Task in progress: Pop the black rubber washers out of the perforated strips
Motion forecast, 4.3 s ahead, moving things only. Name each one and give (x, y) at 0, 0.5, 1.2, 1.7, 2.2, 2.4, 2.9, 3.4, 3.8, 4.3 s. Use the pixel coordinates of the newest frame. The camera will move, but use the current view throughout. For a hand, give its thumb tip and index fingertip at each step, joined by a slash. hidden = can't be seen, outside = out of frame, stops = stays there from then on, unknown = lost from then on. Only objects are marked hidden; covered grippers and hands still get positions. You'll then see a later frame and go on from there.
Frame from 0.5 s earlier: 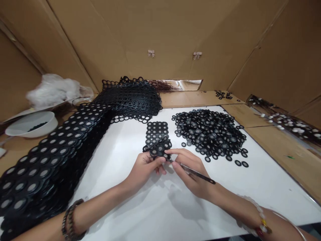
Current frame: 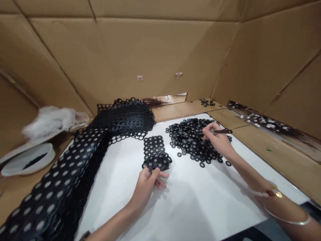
black perforated rubber strip: (155, 155) (162, 152) (149, 120) (107, 111) (135, 128) (148, 117) (120, 123) (121, 122) (144, 127) (129, 128)
metal tweezers: (220, 132) (249, 142) (246, 144) stops
left hand: (162, 166)/(166, 176) (163, 160)/(160, 173) (145, 89)/(142, 107) (90, 93)/(79, 109) (142, 106)/(133, 119) (142, 97)/(134, 114) (107, 98)/(98, 111) (120, 101)/(109, 113) (140, 105)/(130, 116) (112, 104)/(106, 115)
right hand: (203, 129)/(206, 132) (250, 133)/(266, 140) (155, 63)/(167, 100) (166, 81)/(163, 86) (139, 91)/(149, 115) (152, 80)/(154, 106) (163, 111)/(162, 111) (188, 127)/(192, 131) (151, 97)/(143, 122) (144, 93)/(134, 104)

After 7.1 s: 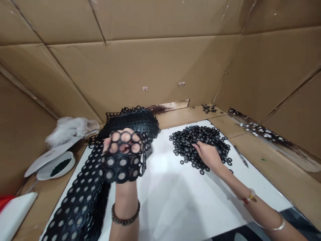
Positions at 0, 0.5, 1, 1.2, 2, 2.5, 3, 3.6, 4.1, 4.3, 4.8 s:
black perforated rubber strip: (150, 152) (155, 155) (181, 156) (188, 168) (159, 164) (160, 165) (152, 155) (153, 150) (156, 153) (147, 157) (153, 152)
small bunch of black rubber washers: hidden hidden hidden hidden hidden hidden (180, 122) (176, 125) (173, 127) (172, 128) hidden
right hand: (194, 143)/(198, 150) (185, 140)/(176, 138) (174, 131)/(186, 144) (166, 143)/(184, 154) (154, 134)/(167, 145) (156, 129)/(163, 140) (176, 114)/(179, 127) (158, 124)/(161, 134) (158, 120)/(158, 137) (165, 116)/(170, 131) (160, 120)/(159, 137)

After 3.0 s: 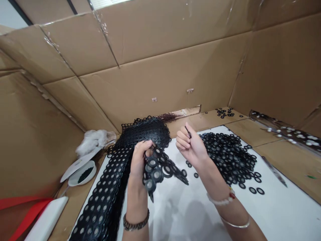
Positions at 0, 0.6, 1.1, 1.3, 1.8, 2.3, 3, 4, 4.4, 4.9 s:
black perforated rubber strip: (159, 168) (162, 161) (164, 166) (155, 169) (161, 164) (161, 166) (157, 161) (171, 170) (180, 170) (173, 165)
small bunch of black rubber washers: (188, 132) (184, 135) (181, 138) (180, 139) hidden hidden (177, 139) hidden hidden hidden
left hand: (152, 139)/(147, 155) (160, 141)/(157, 154) (165, 141)/(160, 156) (156, 142)/(152, 152) (161, 146)/(152, 158) (160, 148)/(150, 159) (155, 134)/(153, 143) (167, 148)/(160, 145) (185, 163)/(173, 165) (159, 136)/(169, 151)
right hand: (183, 123)/(187, 137) (166, 134)/(170, 144) (165, 131)/(166, 147) (172, 127)/(178, 141) (167, 131)/(167, 147) (165, 132)/(167, 147) (174, 131)/(171, 132) (165, 140)/(171, 155) (167, 136)/(175, 148) (162, 141)/(172, 144)

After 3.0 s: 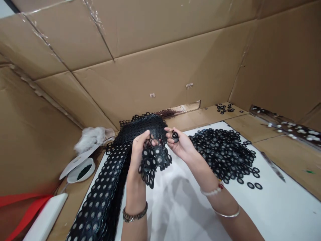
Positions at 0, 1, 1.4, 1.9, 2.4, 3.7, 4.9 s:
black perforated rubber strip: (154, 159) (168, 168) (177, 167) (170, 163) (168, 165) (163, 162) (161, 160)
left hand: (151, 132)/(149, 140) (164, 146)/(157, 142) (182, 161)/(170, 163) (155, 133)/(166, 148) (170, 149)/(160, 157) (164, 146)/(152, 146) (157, 151)/(152, 138)
right hand: (172, 128)/(169, 129) (162, 138)/(169, 152) (164, 133)/(172, 146) (159, 138)/(170, 142) (166, 134)/(166, 140) (197, 132)/(202, 134) (173, 124)/(174, 128)

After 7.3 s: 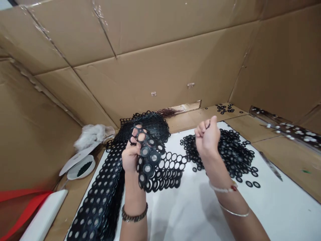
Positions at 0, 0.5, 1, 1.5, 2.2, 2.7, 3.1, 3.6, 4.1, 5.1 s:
black perforated rubber strip: (155, 165) (157, 168) (168, 168) (165, 165) (159, 171) (159, 168) (157, 164) (175, 144) (152, 162) hidden
left hand: (145, 146)/(135, 137) (148, 150)/(144, 134) (163, 155)/(162, 141) unknown
right hand: (211, 114)/(206, 129) (179, 127)/(182, 129) (172, 127)/(168, 145) (172, 124)/(169, 139) (212, 118)/(210, 128) (206, 135)/(208, 133) (164, 130)/(161, 139) (219, 109)/(204, 116) (213, 135)/(214, 133) outside

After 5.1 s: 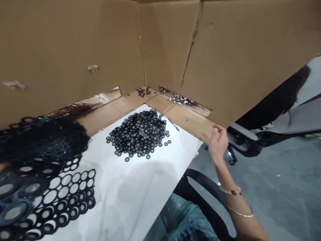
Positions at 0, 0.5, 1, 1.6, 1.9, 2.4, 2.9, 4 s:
black perforated rubber strip: hidden hidden (65, 187) outside outside (25, 218) outside (15, 224)
right hand: (215, 129)/(212, 126) (206, 167)/(210, 177) (185, 161)/(184, 169) outside/(20, 194) outside/(25, 189) (1, 175)/(52, 176) (53, 129)/(77, 142) (13, 155)/(52, 167)

